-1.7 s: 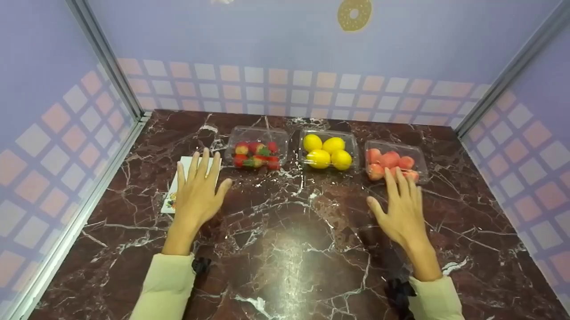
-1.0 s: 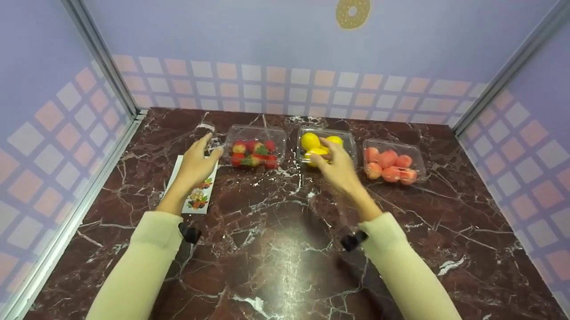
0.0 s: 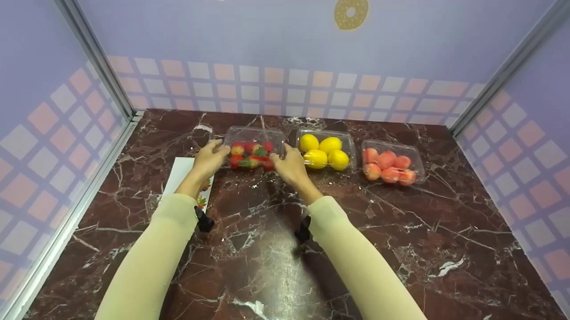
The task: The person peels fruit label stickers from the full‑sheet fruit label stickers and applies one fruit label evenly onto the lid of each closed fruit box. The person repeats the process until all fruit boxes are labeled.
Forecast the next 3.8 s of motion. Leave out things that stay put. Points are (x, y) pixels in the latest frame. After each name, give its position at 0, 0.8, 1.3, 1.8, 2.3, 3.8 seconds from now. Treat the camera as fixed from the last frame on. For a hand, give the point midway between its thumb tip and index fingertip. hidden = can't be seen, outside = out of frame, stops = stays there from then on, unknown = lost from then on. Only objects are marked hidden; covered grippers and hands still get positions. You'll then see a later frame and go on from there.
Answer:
clear plastic box of strawberries: (253, 149) (250, 158) (250, 170) (250, 181) (262, 191) (306, 198)
left hand: (223, 140) (222, 151) (221, 163) (220, 175) (228, 188) (275, 195)
right hand: (275, 145) (277, 152) (276, 163) (277, 176) (287, 186) (334, 196)

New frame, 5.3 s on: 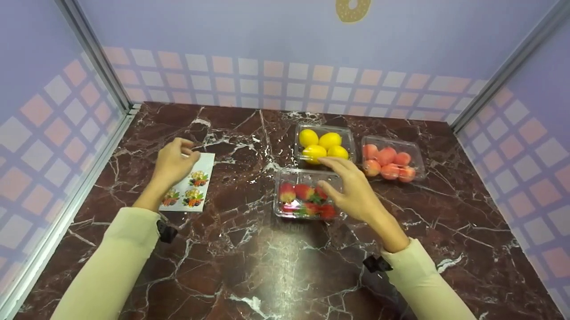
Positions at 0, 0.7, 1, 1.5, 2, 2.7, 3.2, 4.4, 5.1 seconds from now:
white sheet of fruit stickers: (185, 181) (185, 181) (185, 181) (185, 181) (185, 181) (184, 182) (186, 178) (201, 169) (228, 158)
colorful fruit label sticker: (198, 179) (198, 179) (198, 179) (198, 179) (198, 179) (198, 179) (198, 179) (211, 167) (241, 156)
left hand: (193, 146) (170, 156) (169, 159) (167, 161) (168, 160) (169, 161) (171, 164) (176, 150) (202, 137)
right hand: (316, 167) (297, 174) unknown

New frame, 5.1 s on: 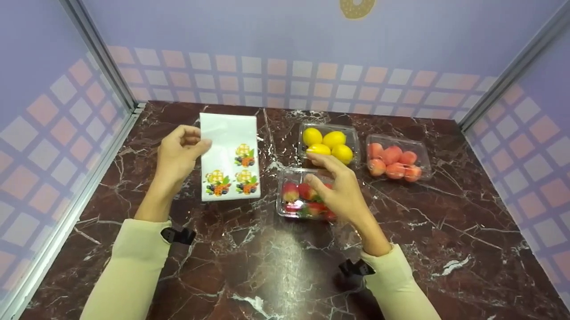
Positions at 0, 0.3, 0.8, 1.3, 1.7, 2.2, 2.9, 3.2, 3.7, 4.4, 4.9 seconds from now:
white sheet of fruit stickers: (230, 157) (250, 161) (279, 170) (292, 174) (293, 173) (293, 173) (291, 173) (292, 174) (291, 175) stops
colorful fruit label sticker: (244, 156) (266, 161) (295, 171) (306, 175) stops
left hand: (205, 136) (225, 139) (254, 147) (267, 151) (269, 151) stops

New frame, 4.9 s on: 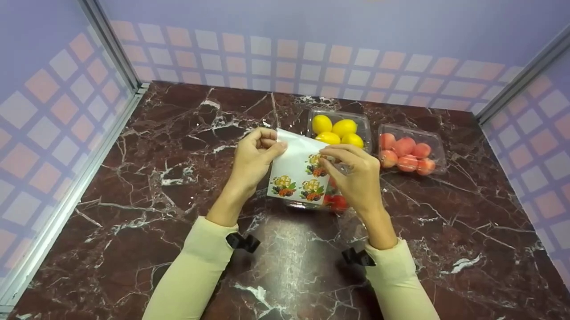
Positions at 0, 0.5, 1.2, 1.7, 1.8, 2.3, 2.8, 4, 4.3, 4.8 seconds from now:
white sheet of fruit stickers: (299, 167) (301, 168) (303, 166) (301, 167) (301, 167) (299, 167) (297, 166) (288, 166) stops
colorful fruit label sticker: (316, 166) (316, 165) (316, 165) (316, 166) (316, 165) (313, 166) (311, 166) (305, 167) (304, 166) (313, 162)
left hand: (280, 139) (280, 140) (280, 139) (280, 139) (279, 139) (277, 138) (275, 138) (269, 135) (267, 135) (262, 133)
right hand: (318, 152) (318, 152) (318, 153) (317, 155) (317, 155) (315, 156) (314, 157) (309, 162) (309, 162) (321, 156)

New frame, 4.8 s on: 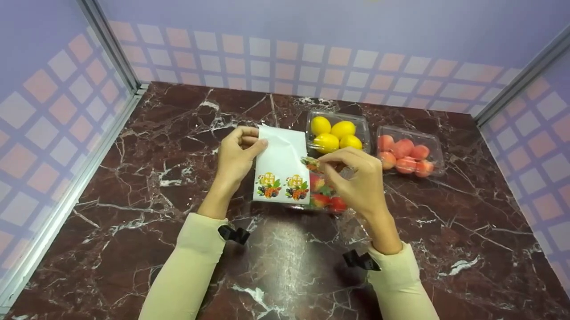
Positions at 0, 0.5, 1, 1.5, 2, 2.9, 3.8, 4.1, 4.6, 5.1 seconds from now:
white sheet of fruit stickers: (282, 166) (274, 166) (267, 167) (246, 161) (223, 160) (199, 157) (194, 159) stops
colorful fruit label sticker: (312, 164) (323, 163) (326, 164) (327, 163) (327, 164) (327, 165) (331, 167) (333, 168) (332, 172) (327, 174)
left hand: (261, 135) (255, 132) (250, 133) (229, 131) (208, 131) (182, 133) (195, 117) (238, 112) (300, 142) (319, 160)
right hand: (319, 158) (329, 154) (332, 155) (334, 154) (333, 155) (332, 156) (336, 157) (339, 159) (336, 161) (331, 163)

